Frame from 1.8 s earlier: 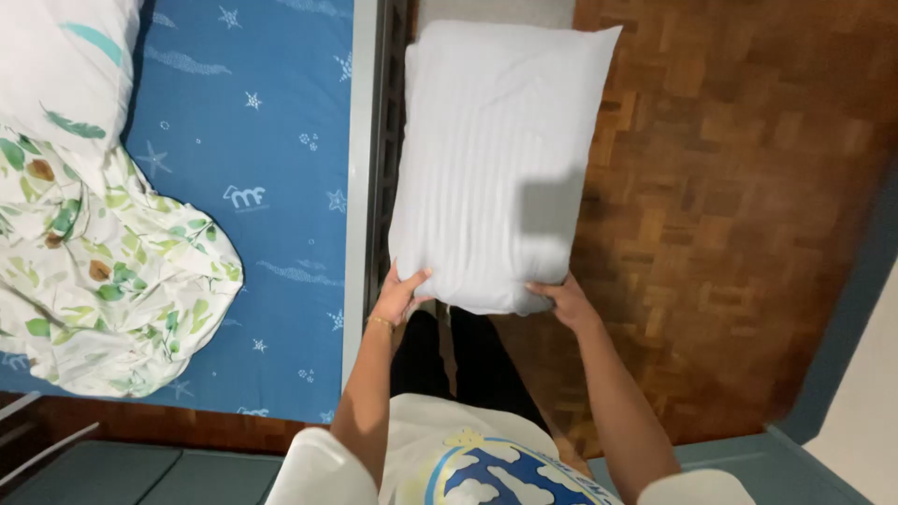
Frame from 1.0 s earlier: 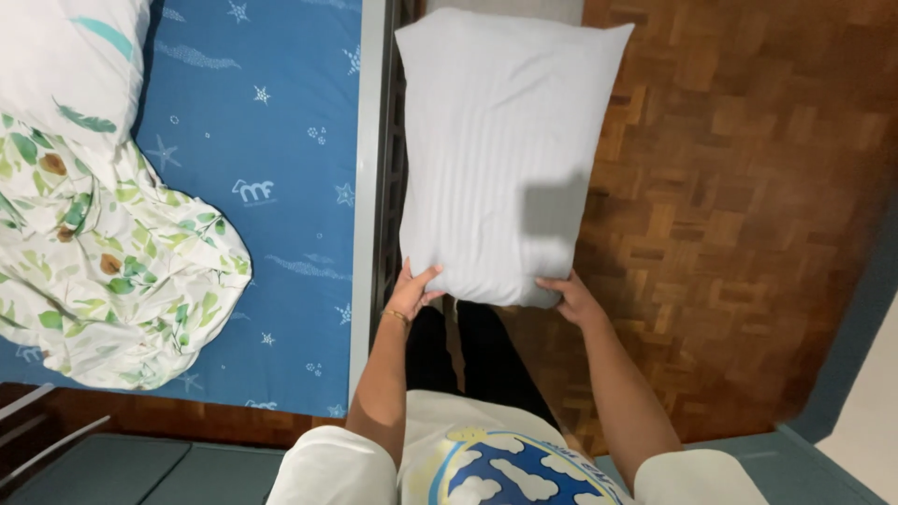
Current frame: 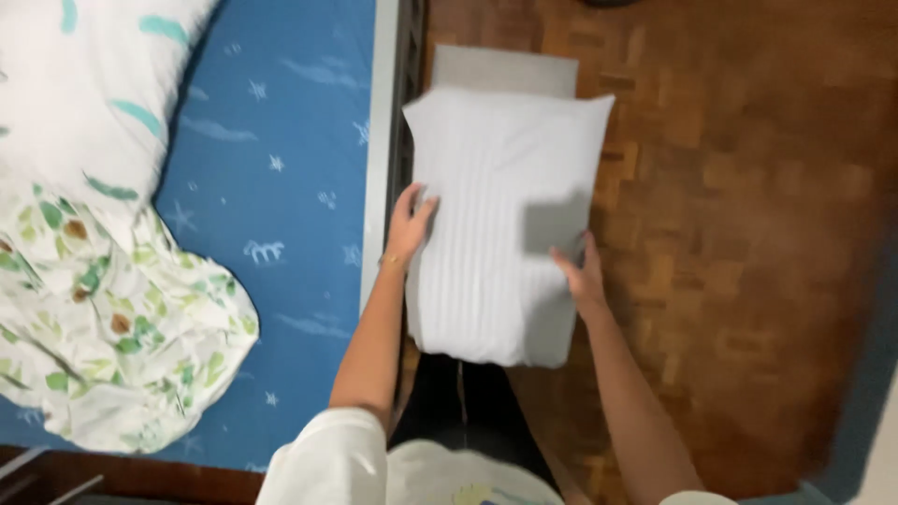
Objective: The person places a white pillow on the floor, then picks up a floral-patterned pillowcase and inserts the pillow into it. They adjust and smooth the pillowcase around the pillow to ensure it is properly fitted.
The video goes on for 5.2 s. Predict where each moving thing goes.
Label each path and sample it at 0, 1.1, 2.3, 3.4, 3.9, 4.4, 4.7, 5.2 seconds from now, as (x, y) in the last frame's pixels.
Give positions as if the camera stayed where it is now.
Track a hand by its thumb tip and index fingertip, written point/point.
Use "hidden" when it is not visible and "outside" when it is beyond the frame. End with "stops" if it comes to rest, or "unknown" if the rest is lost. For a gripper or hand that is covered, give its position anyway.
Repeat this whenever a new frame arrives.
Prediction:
white striped pillow: (502, 227) (509, 202) (512, 192) (518, 230) (460, 288) outside stops
left hand: (436, 201)/(420, 188) (433, 152)/(434, 156) (448, 265)/(429, 267) (466, 362)/(460, 334) (395, 471)/(397, 444) outside outside outside
right hand: (549, 245)/(586, 229) (568, 161)/(598, 162) (537, 258)/(581, 251) (568, 355)/(570, 316) (480, 409)/(471, 382) outside outside outside

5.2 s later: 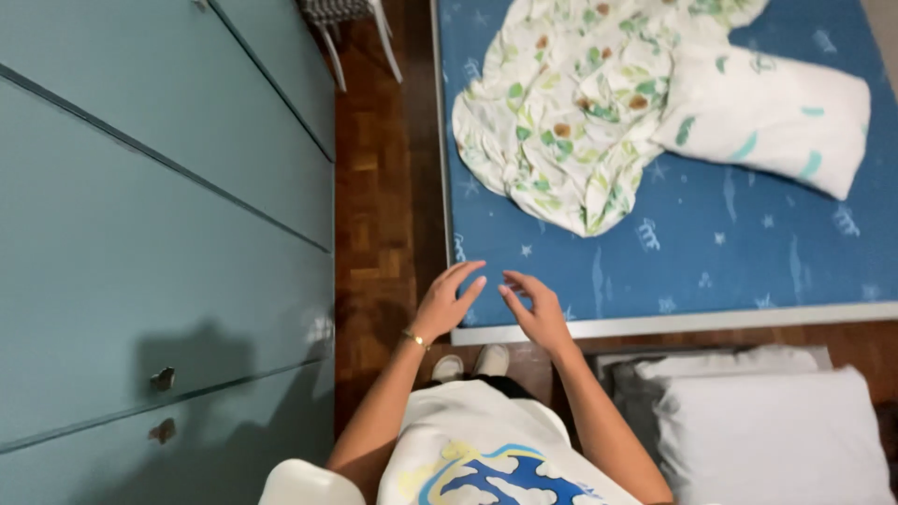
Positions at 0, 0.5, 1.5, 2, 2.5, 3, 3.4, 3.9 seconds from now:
left hand: (481, 282)/(485, 266) (467, 184)/(471, 171) (334, 6)/(344, 1) outside outside outside outside outside
right hand: (502, 291)/(504, 275) (487, 196)/(488, 184) (356, 20)/(362, 9) outside outside outside outside outside

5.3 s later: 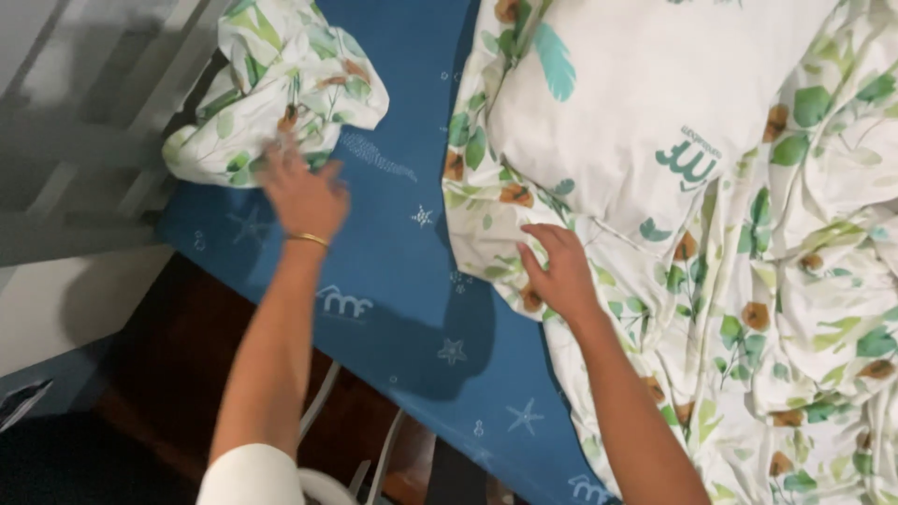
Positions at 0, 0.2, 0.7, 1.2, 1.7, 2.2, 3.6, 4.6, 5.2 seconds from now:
floral pillowcase: (278, 93) (286, 88) (360, 128) (448, 216) (597, 438) outside outside outside outside
white feather-print pillow: (645, 91) (645, 91) (651, 100) (686, 151) (711, 388) outside hidden hidden hidden
left hand: (339, 182)/(337, 162) (289, 168)/(283, 146) (472, 246)/(481, 235) (522, 306)/(537, 301) (648, 468)/(677, 478) outside outside outside outside
right hand: (521, 249)/(521, 229) (516, 248)/(519, 229) (623, 193)/(597, 211) (695, 268)/(686, 285) (682, 436)/(673, 454) outside outside outside outside/(855, 486)

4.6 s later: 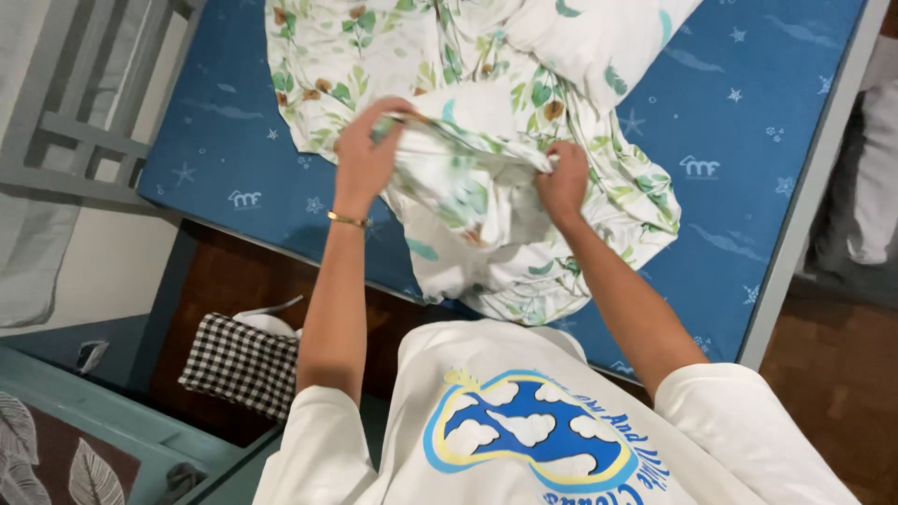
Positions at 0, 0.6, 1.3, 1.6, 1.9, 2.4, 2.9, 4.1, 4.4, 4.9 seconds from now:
floral pillowcase: (460, 175) (462, 176) (468, 150) (452, 155) (469, 127) (459, 145) (479, 123) (420, 114) (398, 119) (424, 107)
left hand: (404, 127)/(414, 108) (363, 125)/(362, 140) (367, 105)/(365, 101) (342, 109)/(337, 106) (327, 95)/(319, 98) (318, 106)/(318, 99) (340, 118)/(333, 118) (279, 66)/(293, 56) (242, 48)/(246, 11) (262, 62)/(256, 52)
right hand: (542, 170)/(547, 153) (545, 162)/(555, 169) (579, 124)/(567, 127) (575, 157)/(567, 134) (599, 109)/(591, 76) (584, 110)/(571, 96) (598, 58)/(597, 32) (609, 20)/outside (563, 62)/(559, 53) (617, 17)/(620, 15)

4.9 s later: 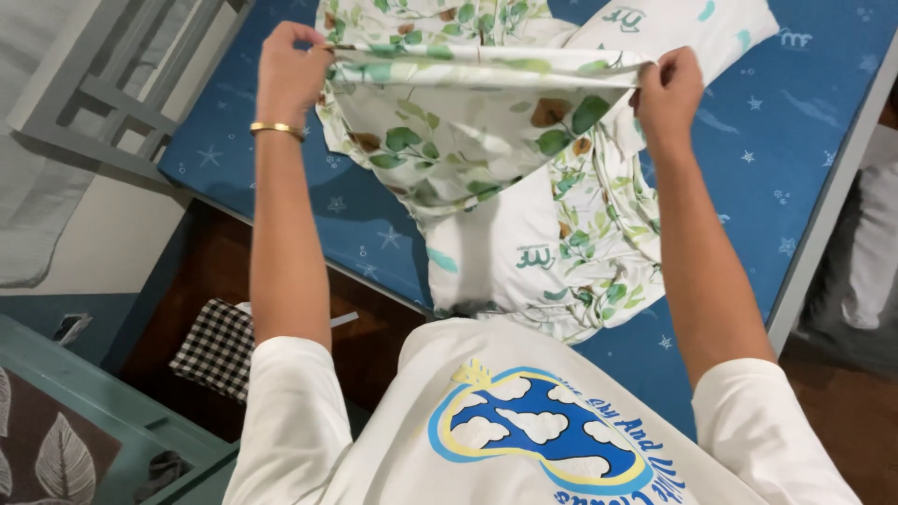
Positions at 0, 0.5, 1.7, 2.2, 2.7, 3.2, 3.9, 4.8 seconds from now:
floral pillowcase: (463, 119) (439, 129) (471, 84) outside (458, 73) (469, 126) (471, 107) (450, 161)
left hand: (323, 55)/(320, 45) (323, 68)/(315, 54) outside outside (363, 116)/(359, 116) (376, 121)/(383, 125) (383, 175)/(398, 182) (407, 241)/(407, 238)
right hand: (648, 66)/(651, 66) (650, 51)/(640, 37) outside/(643, 3) outside (564, 122)/(570, 119) (564, 106)/(559, 110) (580, 171)/(583, 162) (521, 248)/(525, 254)

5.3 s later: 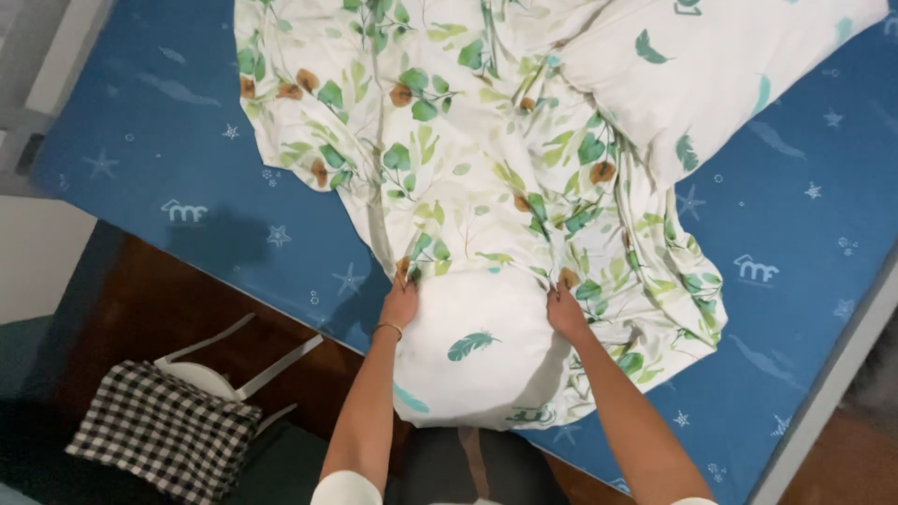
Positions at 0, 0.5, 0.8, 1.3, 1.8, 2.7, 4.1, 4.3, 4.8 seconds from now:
floral pillowcase: (470, 175) (471, 181) (479, 129) (492, 121) (485, 144) (483, 134) (475, 133) (472, 131) (480, 131)
white feather-print pillow: (480, 339) (480, 339) (480, 339) (480, 339) (480, 339) (480, 339) (509, 235) (509, 227) (507, 217)
left hand: (412, 278)/(403, 266) (373, 252)/(370, 240) (380, 166)/(382, 160) (404, 128)/(397, 134) (419, 208)/(397, 200) (532, 189)/(532, 169) (527, 180)/(524, 176) (530, 187)/(535, 179) (541, 209)/(549, 199)
right hand: (551, 291)/(555, 283) (581, 268)/(577, 246) (596, 189)/(593, 182) (595, 153)/(592, 146) (578, 202)/(578, 197) (567, 185)/(569, 177) (520, 233)/(522, 222) (541, 215)/(544, 192) (549, 210)/(565, 195)

